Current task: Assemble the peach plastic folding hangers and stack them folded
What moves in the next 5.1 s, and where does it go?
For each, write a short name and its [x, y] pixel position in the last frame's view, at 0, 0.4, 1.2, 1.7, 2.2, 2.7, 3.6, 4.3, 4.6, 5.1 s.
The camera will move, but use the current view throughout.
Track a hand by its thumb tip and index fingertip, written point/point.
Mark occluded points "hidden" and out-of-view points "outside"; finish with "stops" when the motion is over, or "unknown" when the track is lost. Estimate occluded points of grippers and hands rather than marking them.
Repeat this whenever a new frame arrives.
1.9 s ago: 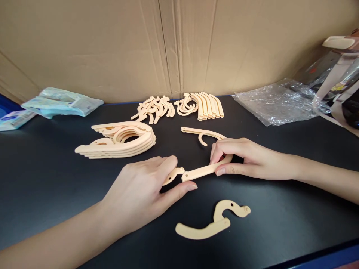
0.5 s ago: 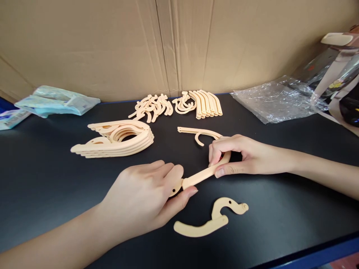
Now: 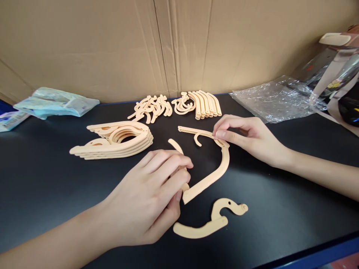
peach folding hanger: [216, 158] [214, 160] [203, 155] [195, 166] [187, 160] [186, 164] [188, 169] [171, 168] [176, 164] [176, 162]
peach hanger end arm: [181, 161] [189, 163] hidden hidden hidden hidden hidden hidden hidden hidden
peach hanger end arm: [214, 221] [214, 221] [214, 221] [214, 221] [214, 221] [214, 221] [243, 177] [262, 159] [245, 162] [252, 179]
left hand: [176, 187]/[186, 192] [184, 196]/[187, 199] [171, 187]/[198, 187] [167, 161]/[180, 152] [182, 172]/[192, 160] [184, 175]/[187, 151] [178, 176]/[178, 181] [217, 182]/[216, 182] [215, 185]/[218, 184] [222, 185]/[219, 192]
right hand: [213, 137]/[216, 145] [210, 142]/[206, 146] [211, 151]/[203, 153] [224, 161]/[212, 175] [216, 159]/[195, 155] [216, 186]/[207, 179] [250, 171]/[248, 184] [259, 168]/[258, 167] [246, 172]/[252, 181] [255, 172]/[259, 196]

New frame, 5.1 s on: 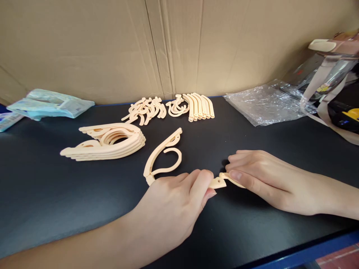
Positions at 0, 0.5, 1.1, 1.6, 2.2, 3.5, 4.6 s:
peach folding hanger: [165, 164] [165, 163] [165, 161] [166, 161] [167, 161] [185, 167] [196, 177]
peach hanger end arm: [236, 181] [235, 187] [239, 187] [240, 196] [239, 200] [230, 179] hidden
left hand: [208, 187]/[206, 194] [210, 188]/[206, 197] [218, 193]/[209, 199] [219, 196]/[209, 203] [217, 196]/[211, 199] [157, 174]/[175, 172] [181, 186]/[183, 161]
right hand: [236, 175]/[243, 198] [228, 184]/[251, 202] [236, 184]/[246, 202] [233, 193]/[254, 215] [233, 195]/[259, 213] [239, 180]/[209, 181] [223, 188]/[207, 170]

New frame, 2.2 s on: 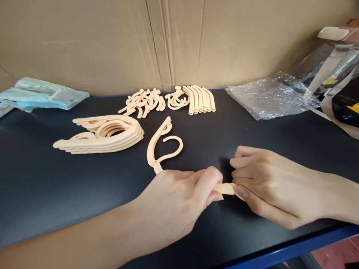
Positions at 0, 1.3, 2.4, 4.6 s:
peach folding hanger: [165, 155] [185, 161] [196, 171] hidden
peach hanger end arm: [240, 194] [231, 173] hidden hidden
left hand: [218, 190]/[211, 193] [155, 167]/[175, 165] [180, 180]/[183, 154] unknown
right hand: [234, 189]/[259, 206] [240, 173]/[209, 175] [224, 181]/[207, 163] [231, 160]/[217, 160]

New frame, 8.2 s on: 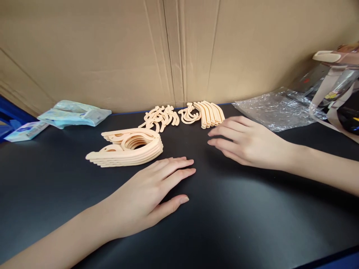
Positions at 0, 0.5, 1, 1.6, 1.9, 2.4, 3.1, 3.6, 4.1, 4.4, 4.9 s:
pair of peach hanger end arms: [174, 117] [175, 118] [194, 147] [215, 185] [213, 184] [212, 186] [212, 185] [212, 185] [206, 187] [204, 187] [215, 188]
peach hanger hook: hidden hidden hidden hidden hidden [183, 113] [184, 109] [187, 92] [220, 162] [222, 178] [230, 190]
left hand: [184, 196]/[196, 173] [182, 195]/[195, 175] [181, 193]/[195, 188] [189, 181]/[211, 172] [187, 181]/[208, 173] [187, 182]/[207, 172] unknown
right hand: [218, 147]/[210, 144] [179, 136]/[173, 131] [215, 185]/[196, 174] [244, 213]/[221, 202] [196, 121]/[195, 114] [181, 115]/[180, 113] [185, 112]/[184, 107] [187, 102]/[186, 96] [218, 168]/[219, 165] [222, 181]/[218, 177] [222, 145]/[219, 148]

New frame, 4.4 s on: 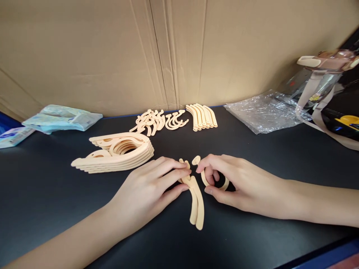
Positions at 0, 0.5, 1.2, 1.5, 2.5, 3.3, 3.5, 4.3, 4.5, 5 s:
pair of peach hanger end arms: [195, 191] [205, 191] [205, 191] [206, 190] [206, 189] [205, 189] [205, 189] [210, 213] [211, 217] [210, 223]
peach hanger hook: [209, 182] [215, 194] stops
curved peach hanger bar: hidden hidden [213, 115] [214, 116] [219, 106] [227, 108] [230, 113] [238, 150] [219, 152] [203, 151]
curved peach hanger bar: hidden hidden [211, 115] [211, 115] [211, 115] [211, 115] [223, 119] [231, 160] [208, 161] [205, 169]
left hand: [186, 184]/[191, 176] [194, 178]/[198, 171] [190, 178]/[198, 172] [191, 177]/[197, 175] [191, 177]/[199, 173] [190, 180]/[198, 176] [191, 179]/[198, 176] [197, 201]/[209, 196] [196, 194]/[208, 189] [181, 167]/[189, 161]
right hand: [209, 185]/[205, 181] [210, 149]/[207, 152] [203, 114]/[203, 106] [203, 113]/[205, 106] [213, 107]/[214, 101] [226, 114]/[225, 101] [221, 114]/[223, 106] [228, 157]/[239, 159] [208, 160]/[214, 161] [201, 169]/[206, 165]

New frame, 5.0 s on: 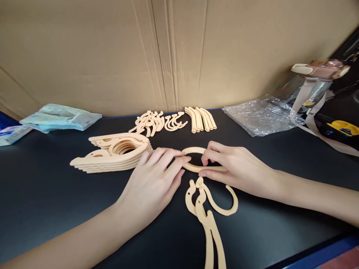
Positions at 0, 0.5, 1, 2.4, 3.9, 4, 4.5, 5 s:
curved peach hanger bar: [202, 152] [199, 144] [206, 144] [203, 147] [205, 156] [206, 156] [209, 152] [208, 148]
curved peach hanger bar: [204, 169] [201, 163] [208, 170] [206, 173] [204, 161] [204, 162] [208, 157] [210, 154]
left hand: [180, 168]/[188, 162] [179, 169]/[187, 168] [176, 170]/[187, 172] [183, 173]/[188, 174] [182, 168]/[188, 160] [182, 169]/[190, 160] [179, 169]/[192, 156] [184, 182]/[203, 185]
right hand: [200, 170]/[205, 166] [201, 168]/[190, 152] [206, 161]/[196, 151] [204, 121]/[202, 112] [216, 163]/[206, 157] [216, 164]/[206, 158] [220, 157]/[212, 154] [218, 155]/[211, 147]

